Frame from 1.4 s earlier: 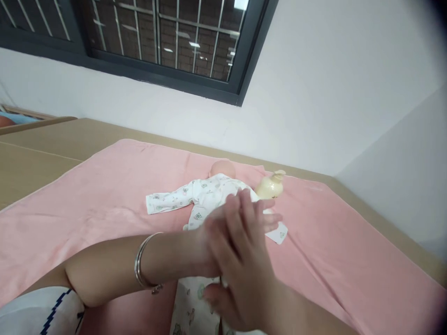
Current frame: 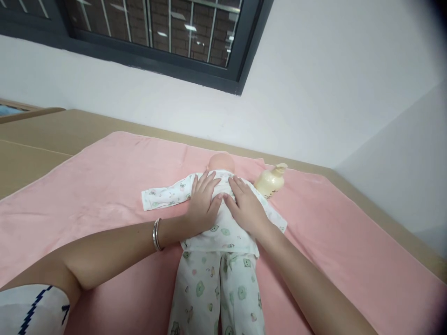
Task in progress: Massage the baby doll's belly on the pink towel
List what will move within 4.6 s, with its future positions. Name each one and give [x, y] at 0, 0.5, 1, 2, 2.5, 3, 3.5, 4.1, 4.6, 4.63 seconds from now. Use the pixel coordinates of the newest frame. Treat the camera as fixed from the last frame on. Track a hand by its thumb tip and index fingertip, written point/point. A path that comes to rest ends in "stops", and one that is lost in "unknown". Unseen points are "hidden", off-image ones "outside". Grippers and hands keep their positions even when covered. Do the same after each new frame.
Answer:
left hand: [220, 192]/[223, 180] [221, 193]/[225, 181] [223, 194]/[227, 182] [218, 184]/[216, 173] [217, 185]/[218, 175] [220, 192]/[219, 177] [220, 192]/[219, 179] [219, 192]/[216, 180] [218, 187]/[216, 178] [218, 188]/[217, 179]
right hand: [224, 193]/[228, 177] [229, 190]/[233, 178] [219, 205]/[209, 189] [224, 189]/[221, 184] [224, 186]/[224, 187] [227, 184]/[228, 174] [228, 188]/[225, 175] [229, 185]/[226, 174] [225, 188]/[224, 176] [225, 188]/[225, 175]

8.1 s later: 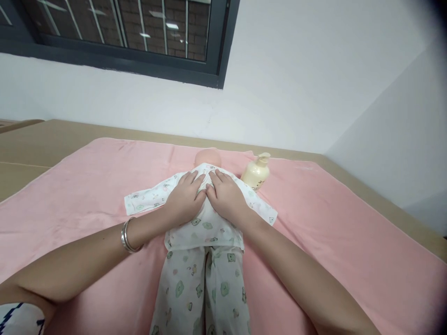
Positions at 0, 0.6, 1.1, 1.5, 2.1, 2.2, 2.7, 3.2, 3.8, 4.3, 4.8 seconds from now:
left hand: [203, 188]/[205, 175] [204, 186]/[204, 173] [203, 192]/[206, 179] [199, 180]/[201, 169] [200, 182]/[201, 171] [200, 186]/[202, 174] [201, 186]/[203, 174] [201, 182]/[201, 171] [202, 179]/[200, 171] [200, 186]/[200, 174] [195, 183]/[197, 170]

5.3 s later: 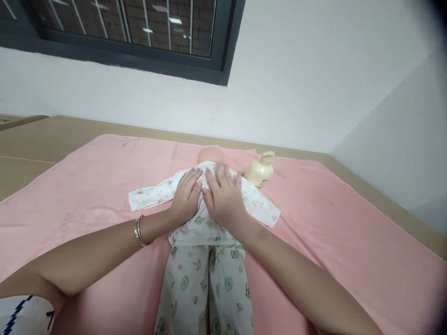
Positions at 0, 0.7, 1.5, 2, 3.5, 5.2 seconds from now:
left hand: [200, 181]/[205, 170] [200, 182]/[206, 172] [206, 185]/[209, 172] [231, 180]/[227, 162] [206, 205]/[217, 203] unknown
right hand: [204, 188]/[205, 168] [202, 188]/[202, 177] [208, 187]/[204, 175] [239, 170]/[234, 157] [197, 211]/[184, 195] unknown

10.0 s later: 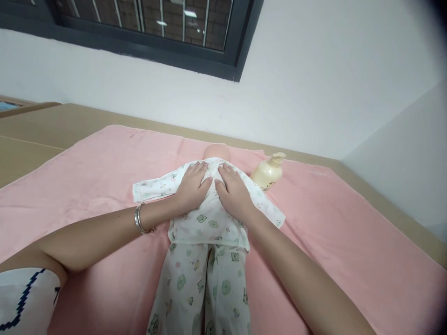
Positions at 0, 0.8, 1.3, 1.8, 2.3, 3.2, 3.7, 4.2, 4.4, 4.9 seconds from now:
left hand: [210, 175]/[208, 164] [210, 179]/[210, 167] [209, 170]/[209, 166] [208, 177]/[206, 169] [210, 182]/[207, 170] [209, 185]/[210, 171] [209, 185]/[211, 171] [207, 175]/[206, 165] [207, 173]/[206, 165] [210, 175]/[210, 166]
right hand: [218, 179]/[217, 165] [218, 179]/[217, 165] [217, 184]/[215, 177] [214, 185]/[214, 173] [213, 182]/[215, 168] [216, 178]/[216, 166] [216, 178]/[216, 167] [216, 181]/[218, 170] stops

